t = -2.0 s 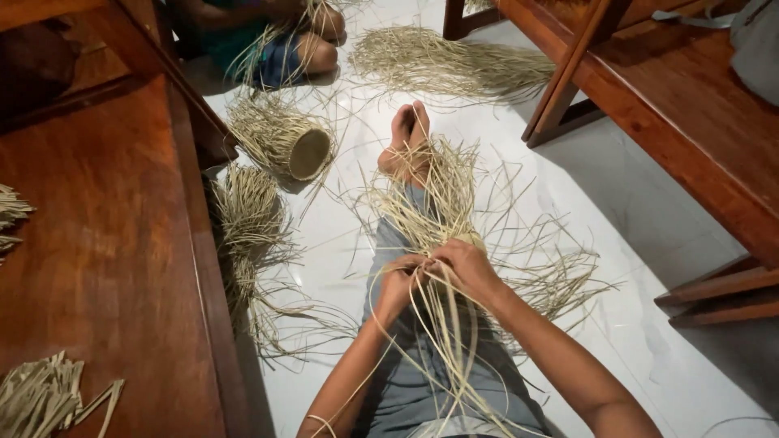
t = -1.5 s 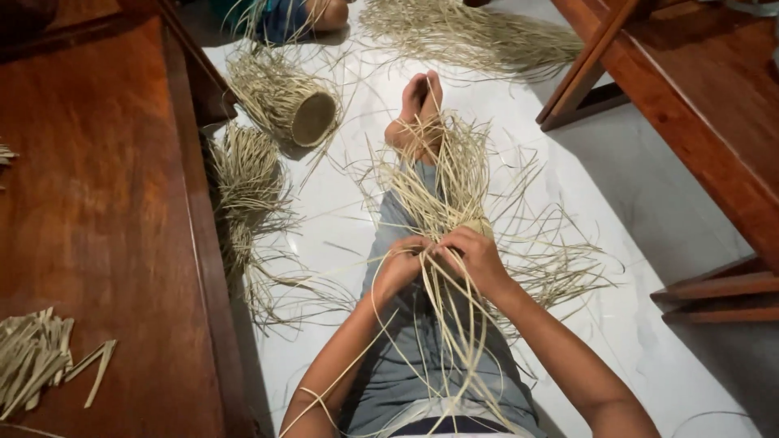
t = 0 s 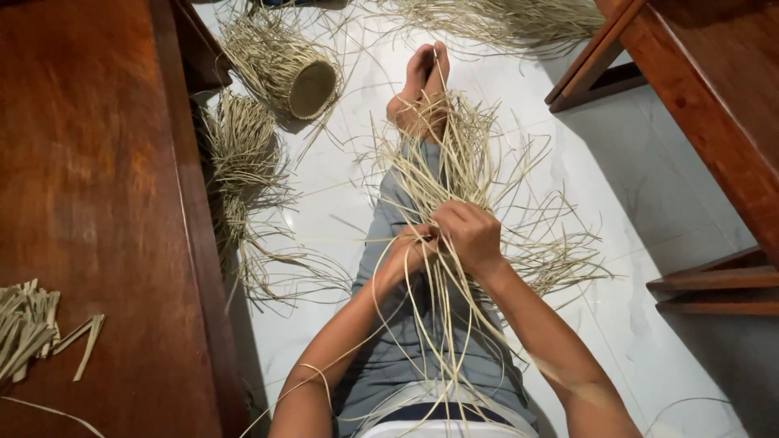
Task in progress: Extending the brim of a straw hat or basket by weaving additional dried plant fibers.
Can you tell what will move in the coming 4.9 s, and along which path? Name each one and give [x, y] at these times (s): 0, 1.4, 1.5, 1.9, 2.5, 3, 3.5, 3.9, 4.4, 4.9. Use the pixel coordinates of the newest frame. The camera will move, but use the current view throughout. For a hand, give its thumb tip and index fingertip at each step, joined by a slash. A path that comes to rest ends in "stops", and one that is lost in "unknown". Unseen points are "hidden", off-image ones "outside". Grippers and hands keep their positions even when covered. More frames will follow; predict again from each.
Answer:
partly woven straw basket with long loose fibers: [466, 219] [450, 227] [445, 226] [453, 229] [456, 226] [462, 231] [454, 230] [457, 230] [458, 232] [451, 231]
left hand: [446, 243]/[443, 242] [419, 203]/[421, 203] [385, 184]/[389, 186] [387, 183]/[389, 193] [453, 231]/[442, 236] [461, 224]/[442, 215] [415, 242]/[410, 239] [426, 237]/[424, 235] [435, 259]/[435, 254] [421, 244]/[426, 244]
right hand: [430, 218]/[438, 217] [423, 290]/[429, 282] [456, 292]/[463, 289] [515, 283]/[545, 263] [453, 229]/[448, 222] [383, 285]/[386, 273] [461, 244]/[464, 265] [446, 253]/[442, 259] [438, 255]/[437, 265] [463, 243]/[468, 230]

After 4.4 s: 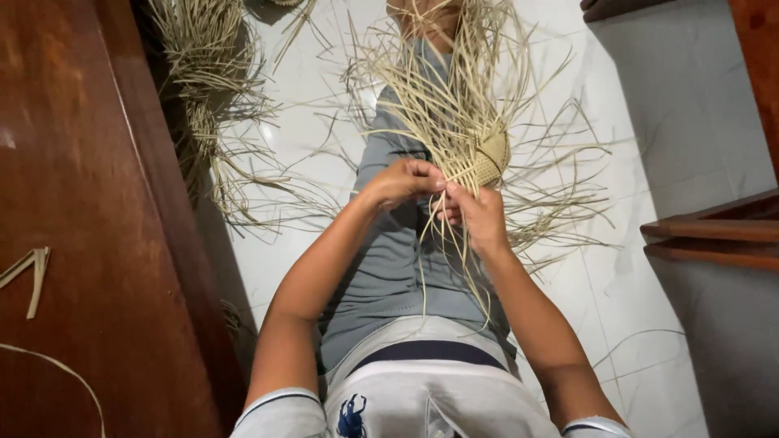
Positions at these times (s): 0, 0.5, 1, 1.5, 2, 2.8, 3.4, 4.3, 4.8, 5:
left hand: [445, 186]/[445, 180] [432, 169]/[437, 169] [438, 174]/[440, 178] [441, 172]/[438, 173] [444, 166]/[443, 160] [444, 172]/[448, 166] [445, 163]/[444, 165] [445, 161]/[444, 158] [445, 168]/[447, 165] [447, 169]/[448, 167]
right hand: [451, 184]/[448, 195] [483, 173]/[492, 158] [453, 177]/[452, 162] [452, 164]/[454, 160] [455, 155]/[458, 155] [443, 145]/[445, 142] [449, 170]/[454, 166] [454, 165]/[453, 164] [448, 171]/[451, 168] [452, 171]/[452, 167]

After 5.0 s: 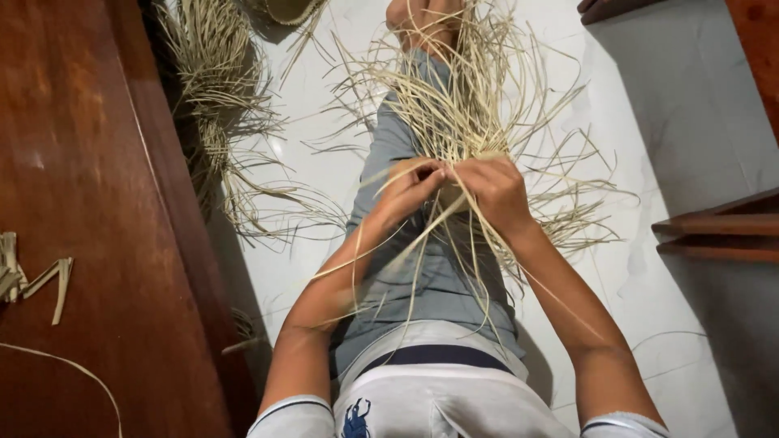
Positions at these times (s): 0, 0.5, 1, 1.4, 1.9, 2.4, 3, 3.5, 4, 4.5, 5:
left hand: [445, 175]/[446, 174] [443, 175]/[444, 171] [448, 170]/[444, 162] [444, 178]/[447, 179] [440, 164]/[442, 172] [445, 187]/[448, 182] [444, 180]/[443, 184] [445, 182]/[448, 183] [447, 180]/[449, 187] [449, 184]/[452, 178] [456, 187]/[453, 190]
right hand: [449, 178]/[450, 173] [459, 177]/[461, 180] [448, 187]/[453, 193] [461, 182]/[459, 171] [457, 183]/[461, 175] [446, 177]/[451, 170] [451, 192]/[454, 188] [452, 173]/[454, 162] [460, 188]/[464, 184] [457, 182]/[458, 180] [456, 158]/[457, 162]

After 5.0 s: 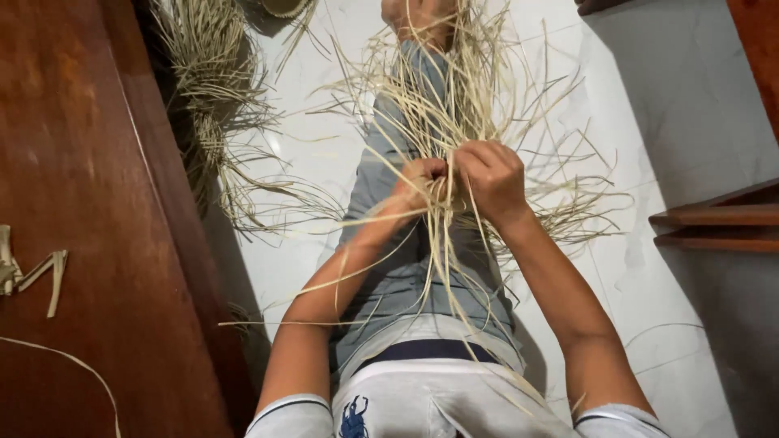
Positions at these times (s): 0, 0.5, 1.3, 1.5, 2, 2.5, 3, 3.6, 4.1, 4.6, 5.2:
partly woven straw basket with long loose fibers: [469, 168] [470, 167] [470, 166] [461, 156] [460, 150] [463, 150] [461, 152] [467, 153] [463, 106] [471, 34] [558, 21]
left hand: [454, 182]/[451, 184] [455, 171]/[451, 182] [455, 148]/[454, 156] [443, 124]/[439, 133] [386, 92]/[394, 109] [457, 142]/[446, 156] [467, 148]/[451, 145] [463, 144]/[443, 133] [459, 80]/[449, 85] [368, 80]/[363, 76] [351, 112]/[347, 108]
right hand: [454, 153]/[455, 157] [456, 177]/[461, 173] [398, 232]/[400, 205] [423, 250]/[428, 224] [535, 210]/[562, 186] [473, 156]/[463, 148] [463, 156]/[462, 138] [385, 222]/[387, 198] [471, 166]/[503, 121] [506, 73]/[505, 75] [567, 59]/[564, 66]

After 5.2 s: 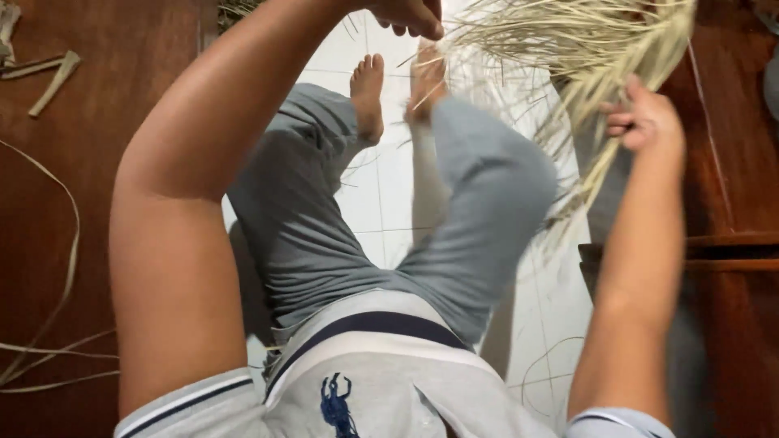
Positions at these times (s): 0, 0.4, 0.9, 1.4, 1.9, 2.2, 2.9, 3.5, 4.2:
partly woven straw basket with long loose fibers: [639, 36] [681, 66] [767, 65] [523, 138] [489, 151] [548, 124] [614, 179] [551, 223] [536, 218]
left hand: [426, 53]/[418, 47] [426, 37]/[416, 37] outside [424, 164]/[425, 162] [433, 179]/[438, 174] [415, 159]/[414, 156] [410, 163]/[410, 160] [542, 250]/[527, 233] [502, 182]/[493, 179]
right hand: [633, 78]/[624, 85] [698, 98]/[681, 105] outside/[746, 109] [512, 194]/[540, 168] [467, 202]/[496, 186] [526, 198]/[527, 198] [592, 245]/[606, 238] [471, 287]/[506, 278] [522, 251]/[511, 259]

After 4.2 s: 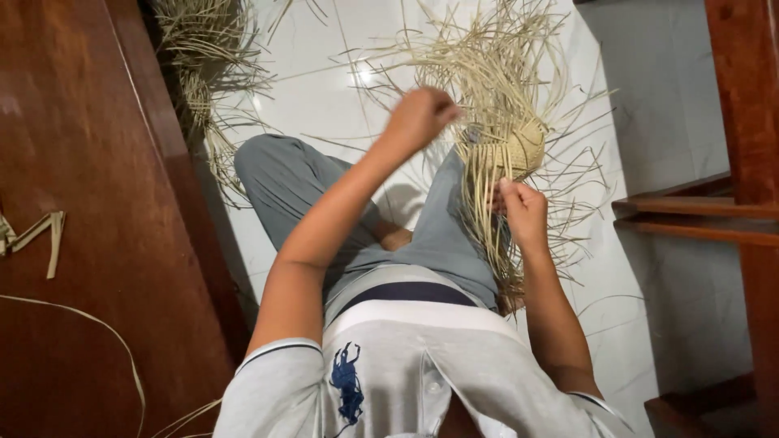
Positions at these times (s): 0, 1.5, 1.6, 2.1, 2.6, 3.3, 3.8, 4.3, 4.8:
partly woven straw basket with long loose fibers: [509, 146] [514, 154] [515, 160] [476, 139] [383, 139] [380, 159] [382, 157] [383, 158] [388, 161]
left hand: [458, 114]/[452, 114] [485, 175]/[485, 174] [477, 174]/[478, 169] [437, 137]/[438, 137] [339, 154]/[339, 155] [364, 150]/[371, 150] [364, 151]/[370, 150] [371, 153]/[373, 150] [365, 159]/[369, 153]
right hand: [503, 180]/[495, 192] [506, 187]/[489, 179] [503, 187]/[480, 188] [481, 185]/[495, 188] [395, 176]/[402, 182] [374, 152]/[375, 142] [380, 140]/[381, 137] [371, 141]/[374, 137] [367, 172]/[368, 169]

